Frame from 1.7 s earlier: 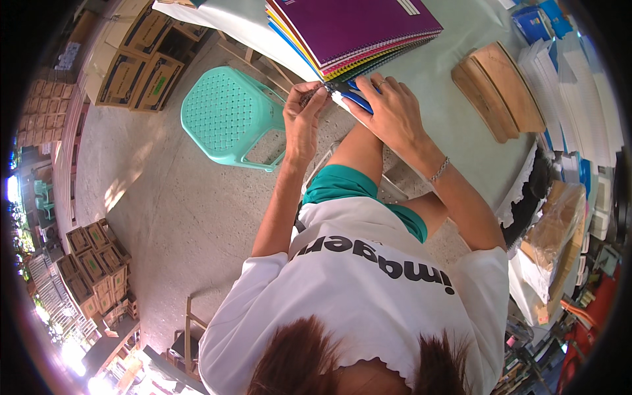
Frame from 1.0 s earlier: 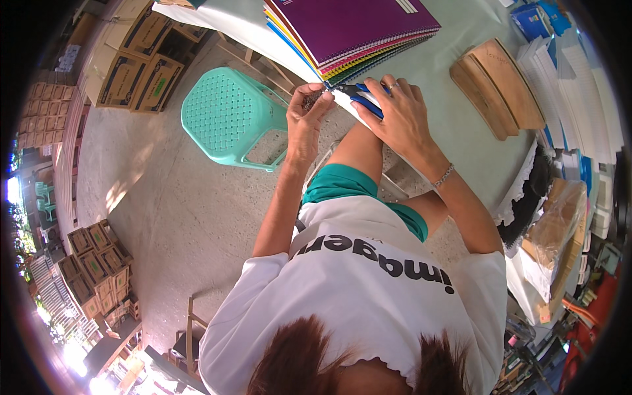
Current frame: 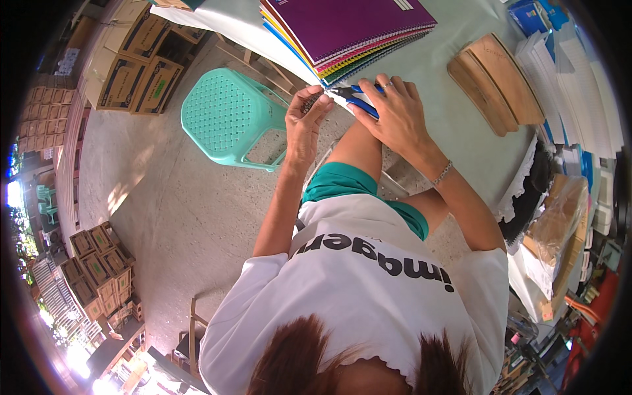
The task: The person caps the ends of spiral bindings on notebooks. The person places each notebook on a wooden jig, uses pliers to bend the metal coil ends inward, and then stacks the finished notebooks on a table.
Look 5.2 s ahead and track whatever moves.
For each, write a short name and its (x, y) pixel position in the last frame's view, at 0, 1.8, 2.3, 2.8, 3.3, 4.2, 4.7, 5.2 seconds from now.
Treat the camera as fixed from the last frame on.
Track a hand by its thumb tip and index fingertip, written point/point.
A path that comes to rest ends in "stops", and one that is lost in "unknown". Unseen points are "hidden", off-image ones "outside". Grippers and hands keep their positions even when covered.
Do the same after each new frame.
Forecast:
blue-handled pliers: (355, 96) (448, 94) (436, 92) (353, 89) (341, 90) (339, 98) (342, 99) (344, 105)
left hand: (321, 96)/(318, 89) (445, 150)/(451, 140) (288, 61)/(286, 56) (305, 49)/(295, 52) stops
right hand: (353, 106)/(366, 88) (580, 231)/(581, 230) (425, 116)/(452, 90) (347, 115)/(377, 77) (335, 113)/(357, 83) (337, 121)/(360, 90) (338, 118)/(358, 92) (340, 127)/(365, 97)

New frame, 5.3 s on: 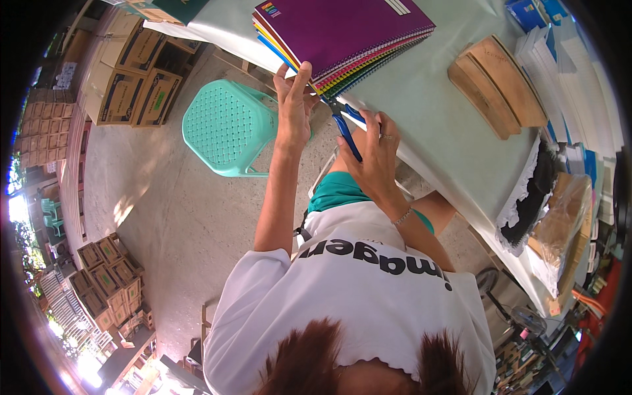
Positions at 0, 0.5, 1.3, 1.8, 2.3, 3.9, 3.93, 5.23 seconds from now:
stack of spiral notebooks with purple top cover: (341, 30) (341, 30) (342, 30) (341, 31) (342, 32) (347, 25) (347, 25) outside
blue-handled pliers: (343, 118) (340, 117) (350, 121) (350, 124) (350, 125) (494, 137) stops
left hand: (304, 64)/(295, 65) (303, 64)/(295, 65) (305, 66)/(291, 64) (304, 64)/(295, 64) (305, 67)/(292, 65) (267, 2)/(277, 3) (267, 3)/(276, 4) (350, 36)/(303, 15)
right hand: (341, 140)/(364, 109) (339, 137)/(358, 111) (346, 144)/(369, 115) (355, 133)/(355, 124) (347, 148)/(368, 120) (369, 86)/(382, 76) (367, 82)/(382, 75) (400, 41)/(402, 36)

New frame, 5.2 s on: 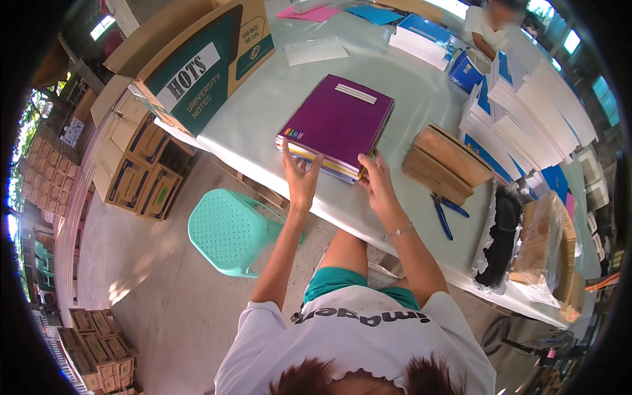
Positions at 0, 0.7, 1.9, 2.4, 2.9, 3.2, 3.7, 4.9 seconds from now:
stack of spiral notebooks with purple top cover: (338, 123) (351, 79) (364, 64) stops
blue-handled pliers: (444, 209) (444, 209) (446, 211) (468, 221) (507, 196) (486, 181) (485, 200) (485, 200)
wooden jig: (445, 164) (445, 164) (445, 164) (443, 169) (438, 202) (447, 204) (442, 202) (461, 221)
blue unbound notebook: hidden hidden hidden hidden hidden (560, 83) (560, 83) (606, 115)
left hand: (323, 155)/(287, 138) (355, 118)/(326, 86) (404, 119)/(387, 99) (421, 142)/(419, 125) (417, 183)/(415, 150) (445, 196)/(454, 182) (449, 201)/(456, 187) (480, 188)/(482, 161)
right hand: (360, 153)/(363, 145) (358, 140)/(364, 134) (444, 218)/(455, 203) (457, 227)/(462, 209) (498, 196)/(506, 186) (476, 181)/(483, 169) (604, 156)/(595, 149) unknown

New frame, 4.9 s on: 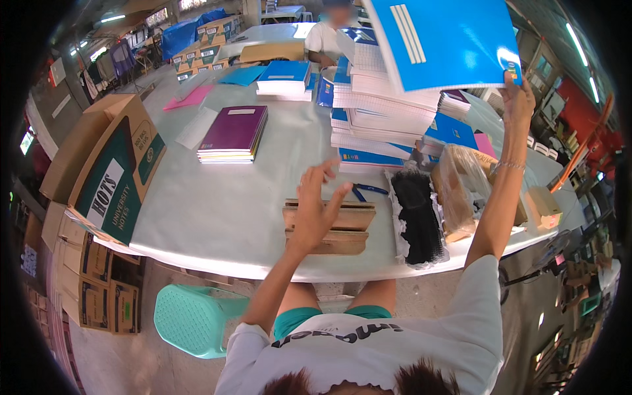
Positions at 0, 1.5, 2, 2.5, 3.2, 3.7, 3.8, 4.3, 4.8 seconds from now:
blue unbound notebook: (444, 41) (371, 171) (328, 191) (326, 191) (311, 199) (314, 201) (313, 200) (329, 197) (311, 195)
small black rounded object: (410, 191) (410, 191) (410, 191) (410, 191) (406, 189) (357, 186) stops
left hand: (349, 191)/(339, 167) (326, 177)/(322, 157) (289, 206)/(277, 188) (297, 213)/(284, 190) (239, 175)/(245, 159) (246, 166)/(249, 162) (246, 165)/(249, 161) (311, 182)/(299, 162) (384, 198)/(368, 176)
right hand: (502, 72)/(503, 67) (388, 214)/(394, 203) (379, 224)/(384, 191) (375, 224)/(387, 187) (417, 190)/(416, 179) (392, 178)/(391, 175) (402, 183)/(405, 181) (401, 187)/(408, 178) (414, 167)/(413, 160)

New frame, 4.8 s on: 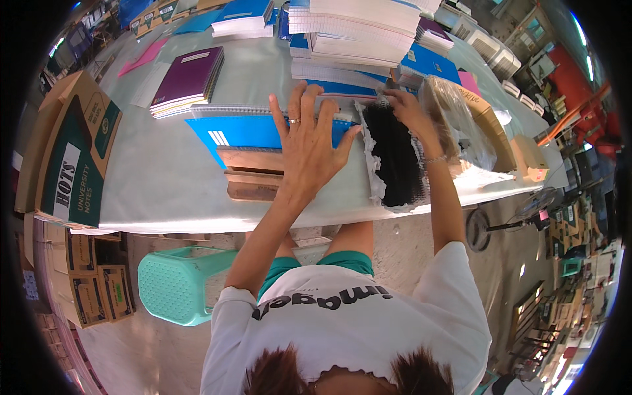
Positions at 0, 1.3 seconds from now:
blue unbound notebook: (267, 131) (261, 162)
black spiral coil: (387, 101) (366, 174)
left hand: (356, 130)/(334, 105) (341, 186)/(326, 174)
right hand: (393, 98)/(391, 91) (359, 183)/(353, 178)

